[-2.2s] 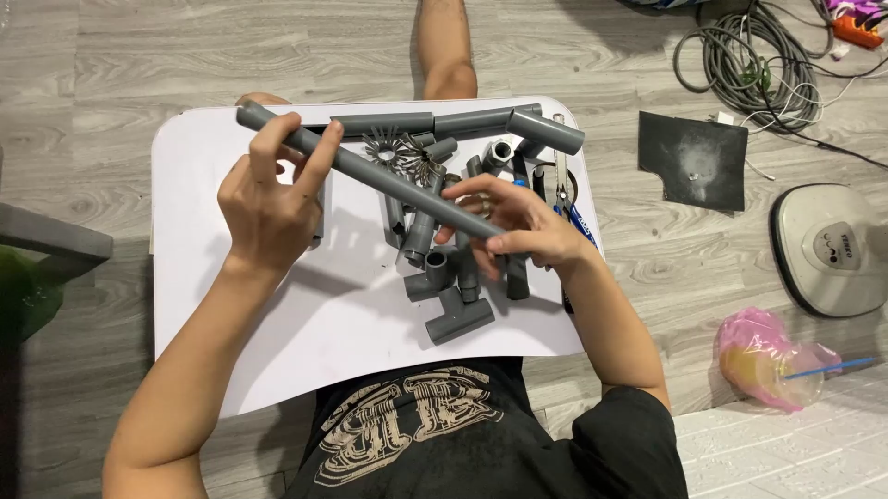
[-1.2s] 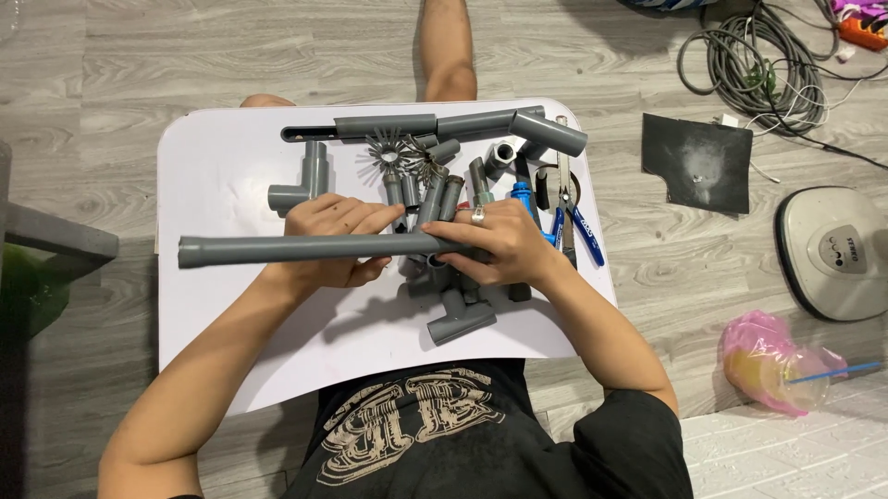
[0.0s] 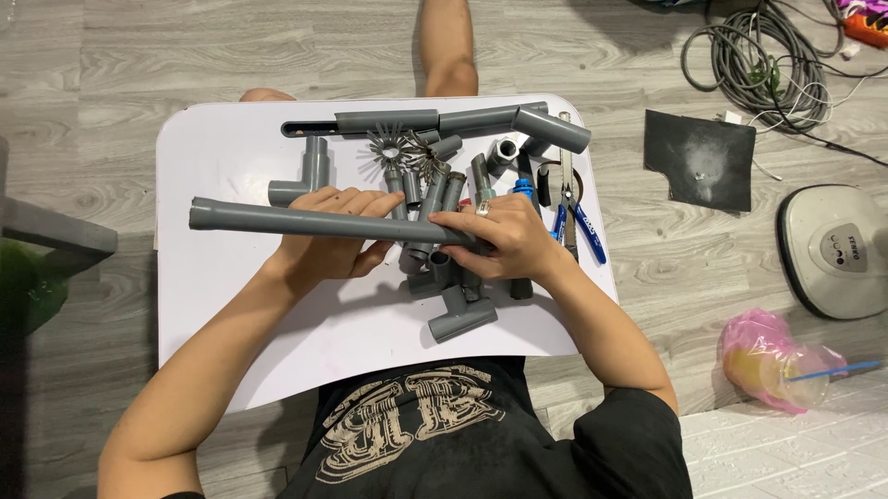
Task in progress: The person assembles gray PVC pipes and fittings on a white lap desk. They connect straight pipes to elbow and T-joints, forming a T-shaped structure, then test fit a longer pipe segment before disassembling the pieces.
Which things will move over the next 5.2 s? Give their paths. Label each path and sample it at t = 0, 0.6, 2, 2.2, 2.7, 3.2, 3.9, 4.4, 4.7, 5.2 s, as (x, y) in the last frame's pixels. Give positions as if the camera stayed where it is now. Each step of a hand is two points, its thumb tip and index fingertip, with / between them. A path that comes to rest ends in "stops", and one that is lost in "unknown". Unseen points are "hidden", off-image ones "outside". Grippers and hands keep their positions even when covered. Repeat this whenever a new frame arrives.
long gray PVC pipe with flared end: (339, 226) (345, 208) (347, 204) (348, 204) (347, 204) (355, 163) (375, 168) (385, 177) (384, 179) (416, 189)
left hand: (392, 241)/(401, 193) (392, 231)/(396, 190) (390, 229)/(394, 191) (391, 229)/(394, 191) (392, 226)/(397, 192) (382, 199)/(400, 187) (373, 183)/(394, 198) (384, 192)/(401, 204) (383, 192)/(401, 202) (389, 245)/(418, 202)
right hand: (446, 241)/(435, 219) (445, 239)/(437, 215) (445, 235)/(438, 211) (446, 234)/(437, 212) (446, 235)/(438, 211) (428, 270)/(412, 228) (477, 244)/(488, 264) (458, 224)/(470, 238) (454, 246)/(467, 262) (473, 208)/(500, 141)

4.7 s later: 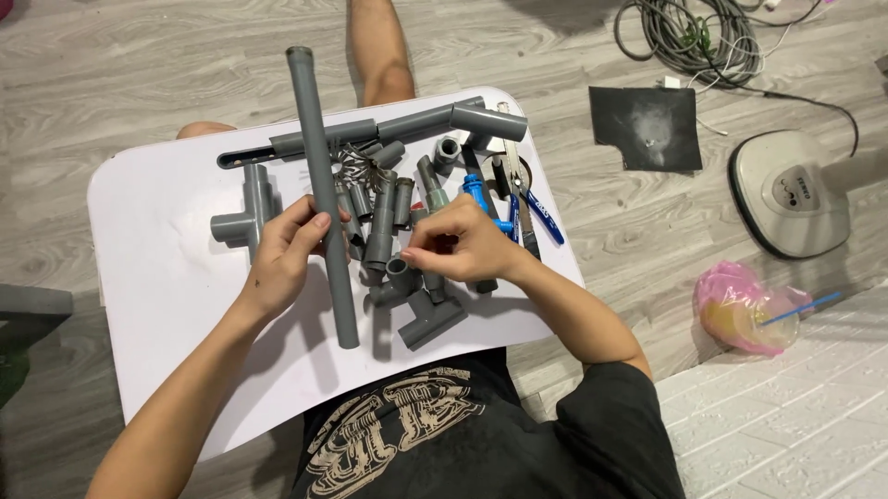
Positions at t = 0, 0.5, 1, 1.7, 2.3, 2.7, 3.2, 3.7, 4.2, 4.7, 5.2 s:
long gray PVC pipe with flared end: (325, 198) (359, 203) (407, 203) (416, 209) (420, 209) (315, 126) (322, 141) (334, 166) (292, 163) (264, 151) (244, 158)
left hand: (324, 212)/(347, 218) (341, 263)/(364, 215) (348, 247)/(363, 213) (337, 233)/(366, 211) (328, 231)/(367, 203) (324, 218)/(309, 183) (368, 266)/(342, 228) (391, 297)/(372, 246) (395, 299)/(373, 241) (381, 297)/(348, 232) (376, 289)/(339, 231)
right hand: (403, 254)/(419, 268) (416, 213)/(427, 144) (420, 217)/(412, 153) (406, 229)/(395, 212) (417, 227)/(404, 204) (402, 244)/(387, 253) (401, 293)/(393, 307) (385, 324)/(383, 325) (376, 315)/(344, 334) (377, 323)/(343, 336) (389, 354)/(347, 356)

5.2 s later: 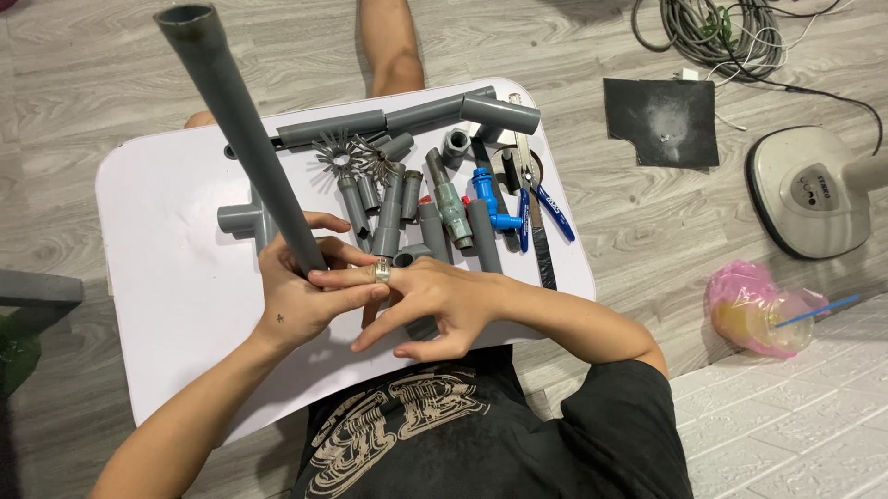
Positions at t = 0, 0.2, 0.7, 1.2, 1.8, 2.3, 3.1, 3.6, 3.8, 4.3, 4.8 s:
long gray PVC pipe with flared end: (253, 148) (266, 148) (291, 139) (285, 145) (299, 140) (323, 146) (310, 142) (300, 140) (345, 157) (418, 201) (448, 175)
left hand: (383, 284)/(347, 225) (383, 291)/(354, 231) (388, 286)/(360, 228) (384, 281)/(353, 232) (389, 282)/(358, 227) (393, 284)/(363, 223) (373, 265)/(351, 208) (346, 225)/(334, 199) (346, 221)/(349, 217) (345, 223)/(345, 212) (334, 215)/(332, 206)
right hand: (395, 351)/(353, 352) (384, 336)/(350, 338) (390, 328)/(365, 335) (389, 339)/(354, 344) (391, 314)/(371, 320) (386, 314)/(369, 323) (413, 264)/(396, 280) (428, 211)/(409, 206) (415, 214)/(404, 202) (479, 184)/(476, 145) (564, 135)/(552, 119)

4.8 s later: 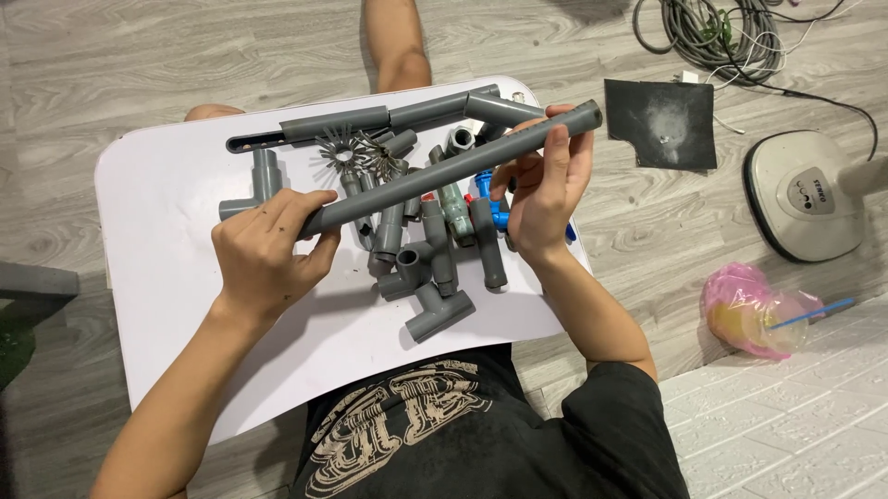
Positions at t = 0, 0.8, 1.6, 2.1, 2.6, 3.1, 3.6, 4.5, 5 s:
long gray PVC pipe with flared end: (451, 169) (444, 154) (704, 86) (573, 211) (562, 217) (564, 217) (562, 218) (547, 225) (538, 203)
left hand: (335, 209)/(332, 199) (319, 176)/(315, 156) (352, 248)/(370, 236) (325, 207)/(332, 185) (334, 218)/(339, 205) (336, 222)/(342, 210) (332, 222)/(339, 209) (335, 224)/(340, 213) (297, 202)/(274, 157)
right hand: (569, 130)/(557, 113) (593, 132)/(575, 115) (653, 132)/(659, 84) (556, 209)/(522, 210) (558, 214)/(517, 219) (555, 207)/(517, 215) (553, 211)/(517, 218) (540, 228)/(509, 223) (523, 214)/(516, 179)

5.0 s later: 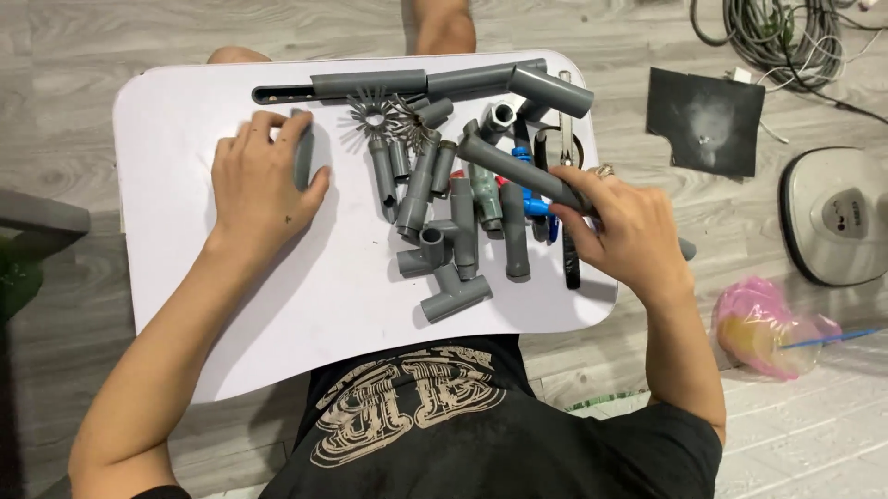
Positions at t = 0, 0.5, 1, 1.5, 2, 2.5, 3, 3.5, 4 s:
long gray PVC pipe with flared end: (572, 195) (607, 159) (571, 175) (610, 200) (506, 168) (537, 141) (548, 126) (534, 161) (517, 123)
gray PVC T-joint with short pipe stubs: (296, 155) (335, 151) (397, 171) (336, 169) (341, 176) (320, 176) (324, 173) (369, 180) (319, 145)
left hand: (322, 168)/(304, 119) (363, 152)/(379, 106) (423, 184)/(421, 139) (372, 172)/(369, 130) (371, 173)/(361, 129) (364, 166)/(347, 137) (344, 174)/(350, 133) (371, 190)/(340, 117) (360, 173)/(243, 36)
right hand: (554, 205)/(552, 168) (555, 159)/(568, 133) (519, 180)/(515, 152) (535, 196)/(531, 165) (459, 178)/(450, 153) (489, 159)/(484, 164) (483, 157)/(473, 158) (493, 161)/(463, 153) (500, 173)/(501, 171)

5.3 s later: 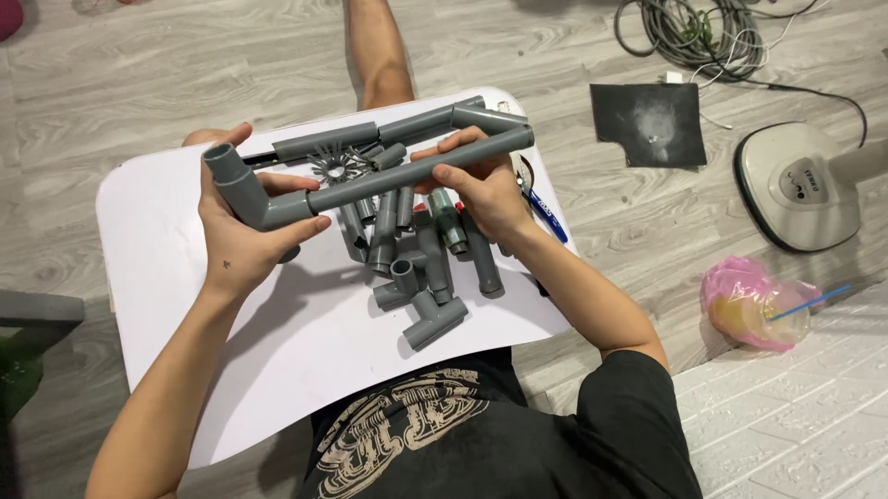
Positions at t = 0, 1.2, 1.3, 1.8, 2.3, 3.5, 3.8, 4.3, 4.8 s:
long gray PVC pipe with flared end: (416, 171) (430, 154) (429, 149) (423, 159) (411, 168) (424, 221) (334, 313) (339, 298) (339, 298)
gray PVC T-joint with short pipe stubs: (253, 200) (246, 200) (240, 198) (251, 202) (245, 200) (179, 170) (218, 178) (240, 172) (238, 181)
left hand: (322, 224)/(252, 131) (310, 224)/(241, 141) (308, 221)/(237, 139) (315, 226)/(250, 147) (314, 222)/(249, 144) (243, 178)/(137, 135) (279, 200)/(191, 138) (257, 203)/(232, 132) (302, 209)/(227, 131)
right hand: (437, 174)/(445, 153) (482, 134)/(482, 118) (481, 130)/(481, 116) (461, 148)/(459, 131) (439, 172)/(436, 150) (429, 261)/(436, 251) (347, 352)/(314, 356) (435, 171)/(407, 158) (480, 125)/(470, 81)

